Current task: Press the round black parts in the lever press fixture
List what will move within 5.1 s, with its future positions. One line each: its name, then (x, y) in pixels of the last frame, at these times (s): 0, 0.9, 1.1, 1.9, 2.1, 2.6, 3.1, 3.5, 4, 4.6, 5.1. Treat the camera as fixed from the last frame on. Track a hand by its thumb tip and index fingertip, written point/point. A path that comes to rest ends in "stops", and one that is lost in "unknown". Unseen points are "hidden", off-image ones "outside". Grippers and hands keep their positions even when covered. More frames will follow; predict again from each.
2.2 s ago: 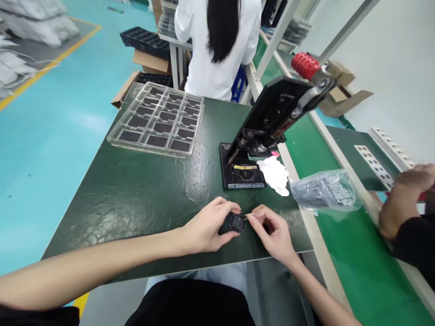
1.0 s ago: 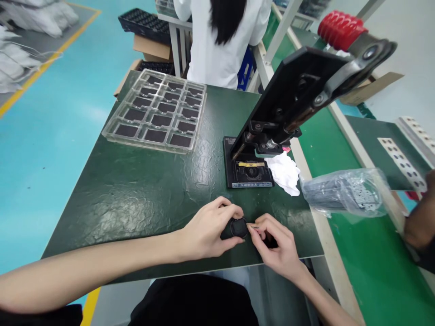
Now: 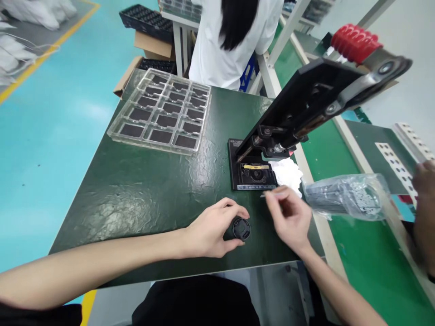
round black part: hidden hidden hidden (326, 153) (326, 153) (326, 153) (326, 153) (326, 153) (326, 153) (326, 153) (316, 179)
thin metal rod: (269, 194) (255, 222) (255, 222) (277, 205) (273, 203) (270, 204) (256, 217) (254, 218) (250, 219) hidden hidden
right hand: (267, 193)/(272, 204) (252, 223)/(263, 235) (252, 225)/(263, 237) (274, 207)/(273, 205) (269, 211)/(276, 194) (271, 209)/(266, 199) (258, 218)/(256, 229) (252, 220)/(250, 228) (250, 221)/(255, 233) (404, 245)/(379, 231) unknown

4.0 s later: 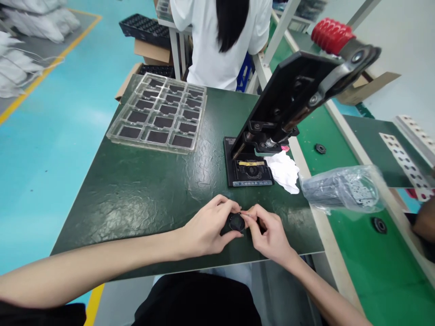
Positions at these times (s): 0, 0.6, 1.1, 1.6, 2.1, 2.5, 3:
round black part: (235, 222) (235, 222) (240, 228) (255, 165) (253, 170) stops
round black part: (319, 149) (319, 149) (308, 175) (297, 199) (287, 221) (267, 216) (267, 216)
red-handled press lever: (332, 36) (332, 36) (332, 36) (332, 36) (332, 36) (332, 36) outside
left hand: (237, 233)/(238, 216) (239, 233)/(237, 214) (242, 239)/(241, 217) (259, 172)/(250, 159) (256, 179)/(248, 161) (239, 188)/(236, 170) (237, 189)/(234, 177)
right hand: (246, 217)/(251, 228) (399, 235)/(374, 223) unknown

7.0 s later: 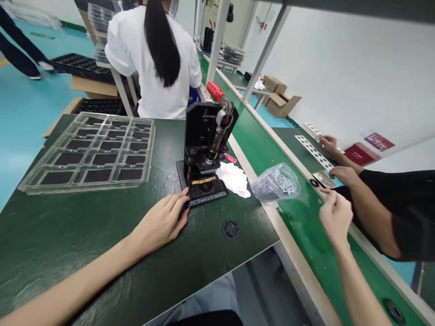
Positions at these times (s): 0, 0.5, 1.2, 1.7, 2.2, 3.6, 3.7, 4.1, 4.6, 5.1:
thin metal rod: hidden hidden hidden hidden hidden (250, 219) (247, 221) (246, 218) (242, 226) (240, 228)
left hand: (188, 211)/(192, 202) (187, 212)/(190, 203) (185, 214)/(189, 205) (192, 220)/(197, 214) (234, 241)/(237, 221) (235, 242)/(233, 224) stops
right hand: (328, 191)/(316, 190) (232, 200)/(224, 201) (201, 180)/(198, 181) (251, 215)/(243, 214) (253, 221)/(245, 223) (248, 224)/(242, 208) (248, 225)/(240, 212) (248, 223)/(245, 222) (243, 226)/(242, 229) (240, 230)/(243, 236)

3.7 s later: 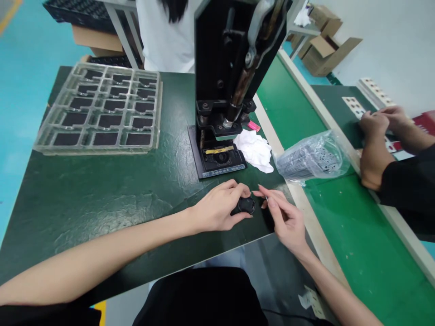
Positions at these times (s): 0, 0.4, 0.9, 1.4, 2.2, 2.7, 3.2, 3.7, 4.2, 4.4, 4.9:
round black part: (246, 206) (246, 205) (247, 206) (246, 207) (237, 199) (238, 196) (222, 157) (221, 158) stops
red-handled press lever: outside outside outside outside outside outside outside outside outside hidden (271, 105)
thin metal rod: (266, 198) (264, 194) (259, 202) (257, 204) (272, 197) (270, 200) hidden hidden hidden hidden hidden
left hand: (250, 217)/(249, 199) (250, 217)/(249, 198) (249, 216)/(249, 199) (249, 216)/(249, 199) (252, 220)/(242, 186) (243, 209)/(243, 182) (229, 164)/(216, 149) (227, 165)/(208, 152) (228, 168)/(193, 138) (228, 168)/(195, 140) (228, 167)/(196, 144)
right hand: (266, 202)/(258, 187) (267, 200)/(263, 198) (260, 202)/(259, 204) (256, 206)/(260, 213) (275, 193)/(270, 197) (269, 195)/(262, 195) (268, 198)/(261, 197) (287, 191)/(279, 195) unknown

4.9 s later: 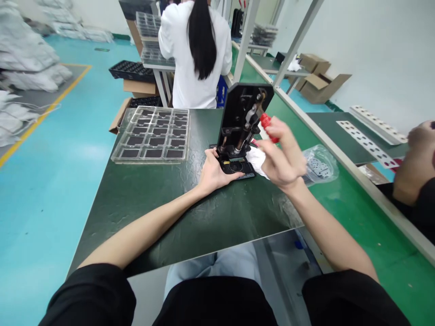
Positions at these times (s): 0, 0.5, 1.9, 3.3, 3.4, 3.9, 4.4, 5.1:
round black part: (236, 166) (236, 166) (236, 163) (363, 186) (369, 182) (359, 171) stops
red-handled press lever: (271, 129) (268, 51) (253, 69) stops
thin metal rod: hidden (259, 32) hidden (266, 222) (266, 220) (267, 220) (264, 201) (261, 190)
left hand: (242, 174)/(219, 156) (239, 173)/(217, 157) (239, 172)/(225, 161) (250, 217)/(257, 219) (250, 216)/(257, 217) (253, 217)/(256, 218) (255, 203)/(256, 207) (255, 200)/(259, 205)
right hand: (259, 147)/(254, 138) (256, 27)/(254, 56) unknown

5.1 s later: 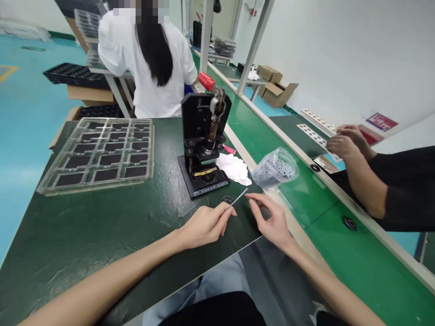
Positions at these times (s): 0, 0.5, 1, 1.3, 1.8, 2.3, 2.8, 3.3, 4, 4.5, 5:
round black part: (227, 201) (227, 201) (226, 209) (232, 213) (225, 215) (226, 221) (225, 221) (224, 219) (237, 207) (242, 204) (241, 204)
thin metal rod: (235, 201) (259, 209) (280, 204) (293, 197) (286, 188) (260, 169) (228, 162) (229, 161) (216, 164) stops
left hand: (230, 213)/(235, 217) (226, 213)/(232, 210) (230, 213)/(230, 208) (231, 219)/(235, 216) (229, 219)/(228, 212) (234, 228)/(232, 219) (233, 230)/(230, 220) (233, 229)/(228, 215) (231, 216)/(233, 208) (232, 213)/(232, 208) (232, 212)/(233, 210)
right hand: (251, 204)/(245, 197) (260, 208)/(256, 216) (269, 209)/(265, 213) (279, 202)/(277, 208) (275, 188)/(276, 195) (236, 175)/(235, 177) (212, 168)/(211, 171) (208, 169)/(209, 171) (204, 167)/(203, 168) stops

